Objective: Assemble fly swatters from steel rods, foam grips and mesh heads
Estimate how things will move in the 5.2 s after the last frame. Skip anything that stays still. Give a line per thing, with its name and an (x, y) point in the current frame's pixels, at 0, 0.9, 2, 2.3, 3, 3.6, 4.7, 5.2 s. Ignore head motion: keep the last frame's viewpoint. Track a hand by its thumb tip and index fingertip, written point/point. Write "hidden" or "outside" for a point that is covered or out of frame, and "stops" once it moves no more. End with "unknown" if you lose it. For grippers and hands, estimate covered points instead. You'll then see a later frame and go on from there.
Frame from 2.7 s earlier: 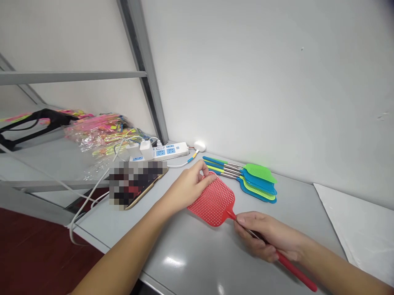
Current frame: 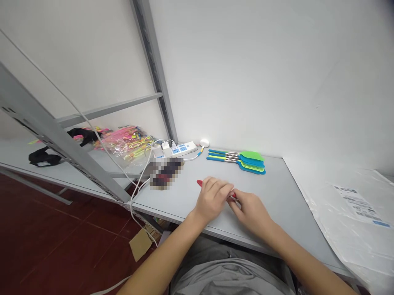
red mesh swatter head: (208, 187) (190, 183) (181, 179) stops
red foam grip: (234, 198) (235, 193) (247, 184) (251, 182) (252, 179) (246, 181) (251, 183) (254, 197)
steel rod: (231, 196) (210, 189) (233, 169) (238, 177) (233, 176) hidden (231, 183) (228, 184)
left hand: (227, 193)/(232, 187) (190, 197)/(194, 186) (230, 165)/(227, 169) (233, 174)/(233, 178) (230, 176)/(232, 175) (235, 178)/(238, 180) (241, 183)/(236, 182) (238, 201)/(240, 200)
right hand: (229, 199)/(229, 203) (202, 191)/(198, 184) (233, 171)/(236, 173) (246, 179)/(252, 188) (252, 179)/(255, 183) (247, 178)/(250, 187) (251, 184)/(258, 190) (250, 200)/(257, 208)

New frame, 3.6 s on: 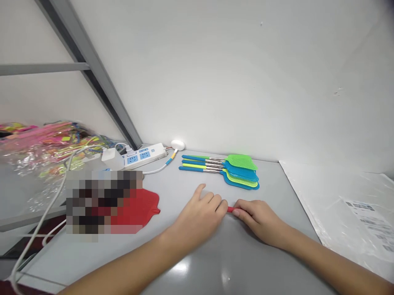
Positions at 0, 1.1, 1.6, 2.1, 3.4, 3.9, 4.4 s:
red foam grip: (234, 211) (240, 215) (244, 254) (276, 228) (201, 205) (203, 207) (203, 202)
steel rod: hidden (209, 218) (202, 228) (192, 242) (197, 200) (202, 202) (200, 198)
left hand: (217, 208)/(221, 209) (225, 217)/(218, 215) (218, 272)/(222, 265) (185, 238)/(180, 244) (198, 204)/(199, 201) (202, 207)/(200, 203) (202, 206)/(199, 200)
right hand: (234, 208)/(240, 220) (240, 219)/(252, 228) (240, 264)/(250, 272) (279, 235)/(284, 235) (218, 194)/(218, 194) (207, 161)/(209, 161) (205, 164)/(210, 166)

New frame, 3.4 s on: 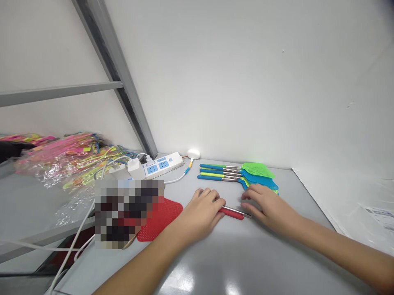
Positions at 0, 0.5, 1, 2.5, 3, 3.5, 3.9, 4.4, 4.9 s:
blue mesh swatter head: hidden hidden hidden outside outside outside (337, 219) (324, 210) (324, 209)
blue foam grip: hidden hidden hidden (281, 268) (264, 254) (248, 241) (228, 222) (229, 214) (234, 220)
steel rod: hidden hidden hidden hidden outside (301, 241) (280, 228) stops
left hand: (226, 213)/(225, 209) (229, 215)/(226, 211) (228, 214)/(224, 208) (271, 288)/(266, 279) outside (264, 246)/(261, 242) (227, 223)/(225, 223) (232, 220)/(233, 195) (235, 220)/(240, 208)
right hand: (244, 202)/(243, 202) (227, 169)/(227, 169) (225, 172)/(228, 173) unknown

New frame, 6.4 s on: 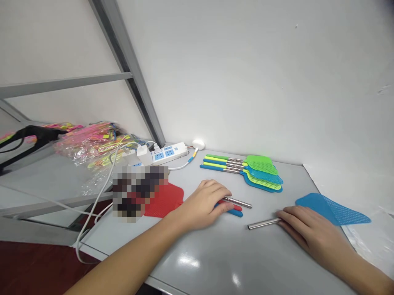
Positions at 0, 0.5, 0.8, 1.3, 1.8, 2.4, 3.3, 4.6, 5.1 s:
blue mesh swatter head: (331, 210) (335, 211) (377, 229) outside outside hidden hidden (164, 202) (166, 199)
steel rod: (276, 220) (276, 219) (281, 225) (276, 286) (267, 285) outside outside (111, 292) (130, 265)
left hand: (234, 206)/(234, 201) (243, 218)/(241, 210) (268, 245)/(273, 220) outside outside/(255, 288) outside outside (65, 258)/(84, 287) (85, 252)/(100, 265)
right hand: (284, 224)/(278, 216) (288, 222)/(278, 215) (298, 230)/(278, 220) outside outside/(367, 273) unknown

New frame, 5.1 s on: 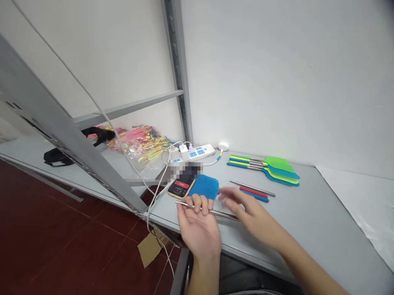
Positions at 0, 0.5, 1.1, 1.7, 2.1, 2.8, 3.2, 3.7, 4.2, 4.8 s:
steel rod: (252, 188) (252, 188) (252, 188) (247, 180) (258, 175) stops
steel rod: (208, 211) (279, 219) (257, 180) (247, 175) (257, 174) stops
left hand: (181, 201)/(192, 208) (238, 198)/(242, 200) (247, 199)/(249, 200) (237, 176)/(237, 170) (239, 185)/(234, 169) (237, 185)/(235, 169) (235, 186)/(235, 169) (227, 192)/(227, 182) (250, 176)/(248, 168) (257, 196)/(256, 177)
right hand: (225, 200)/(217, 191) (294, 230)/(280, 223) (268, 184)/(261, 184) (259, 181)/(253, 181) (279, 201)/(282, 183) (267, 202)/(275, 190) (271, 197)/(276, 186) (272, 198)/(274, 187) (274, 197)/(274, 187) (282, 193)/(274, 189)

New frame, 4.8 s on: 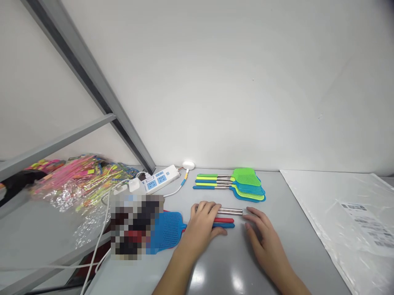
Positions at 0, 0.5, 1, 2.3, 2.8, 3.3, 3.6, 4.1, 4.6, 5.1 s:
green mesh swatter head: (246, 176) (246, 176) (255, 174) (314, 206) (343, 226) (377, 249) (359, 248) (310, 226) (306, 230) (308, 233)
green foam grip: (207, 175) (207, 175) (209, 176) (261, 267) (224, 236) (226, 235) (227, 223) (226, 219) stops
steel rod: (224, 176) (224, 176) (227, 176) (277, 245) (331, 194) (298, 237) (292, 237) (276, 246) (271, 239) (269, 237)
left hand: (226, 232)/(223, 207) (228, 226)/(223, 210) (230, 223)/(223, 208) (267, 262)/(253, 290) (222, 233)/(228, 237) (227, 239)/(233, 233) (222, 231)/(230, 233) (220, 223)/(224, 225) (218, 221)/(222, 223) (217, 220)/(220, 222)
right hand: (249, 225)/(243, 218) (224, 176)/(223, 179) (226, 175)/(226, 179) (268, 249)/(274, 248) (347, 202)/(342, 198) (307, 245)/(299, 232) (301, 243)/(293, 230) (284, 242)/(276, 234) (279, 239)/(271, 230) (277, 238)/(269, 231)

